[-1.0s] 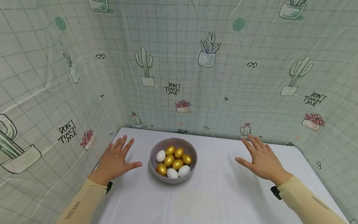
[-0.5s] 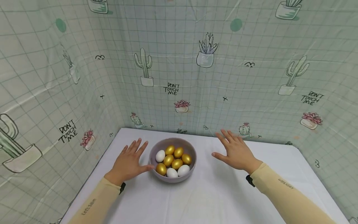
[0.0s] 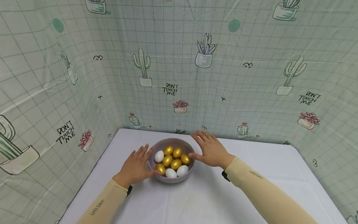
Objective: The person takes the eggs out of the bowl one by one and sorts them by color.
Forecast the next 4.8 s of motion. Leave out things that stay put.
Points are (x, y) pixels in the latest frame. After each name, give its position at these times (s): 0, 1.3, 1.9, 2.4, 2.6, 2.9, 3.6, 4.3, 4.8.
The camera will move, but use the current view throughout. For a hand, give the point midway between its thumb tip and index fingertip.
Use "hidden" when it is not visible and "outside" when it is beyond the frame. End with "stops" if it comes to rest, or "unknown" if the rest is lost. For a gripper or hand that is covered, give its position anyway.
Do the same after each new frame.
golden egg: (176, 164) (176, 164) (174, 164) (174, 163) (174, 163) (173, 163) (171, 157) (203, 130) (205, 145)
right hand: (192, 144) (172, 158) (175, 163) (176, 163) (176, 163) (175, 163) (173, 156) (202, 131) (206, 144)

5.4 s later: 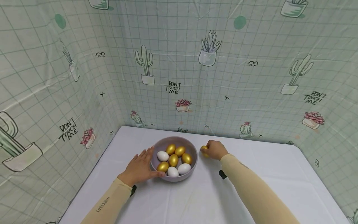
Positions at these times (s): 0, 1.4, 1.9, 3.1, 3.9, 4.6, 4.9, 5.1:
golden egg: (173, 161) (173, 161) (173, 161) (172, 161) (172, 161) (172, 159) (174, 153) (179, 146)
right hand: (205, 149) (207, 145) (203, 133) (173, 159) (173, 160) (173, 157) (175, 151) (180, 145)

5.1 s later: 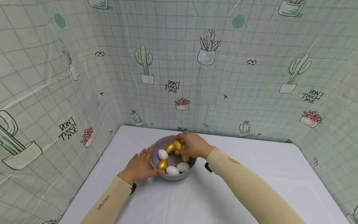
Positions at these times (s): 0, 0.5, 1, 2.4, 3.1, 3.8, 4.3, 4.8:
golden egg: (178, 144) (210, 134) (218, 146) (213, 151) stops
right hand: (180, 144) (210, 134) (218, 146) (214, 150) (218, 144) (205, 135) (186, 140) (171, 153)

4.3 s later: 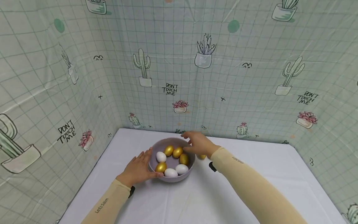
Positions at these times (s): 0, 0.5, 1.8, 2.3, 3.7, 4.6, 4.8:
golden egg: (161, 167) (161, 167) (159, 168) (160, 168) (161, 166) (170, 155) (174, 152)
right hand: (184, 142) (169, 155) (161, 168) (160, 167) (162, 166) (169, 156) (173, 151)

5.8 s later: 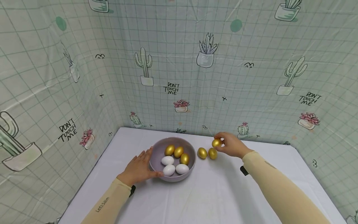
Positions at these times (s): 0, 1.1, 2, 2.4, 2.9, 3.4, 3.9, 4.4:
golden egg: (216, 143) (222, 154) stops
right hand: (216, 143) (221, 153) (222, 153) (222, 153) (222, 147) (209, 138) (187, 139) (177, 147)

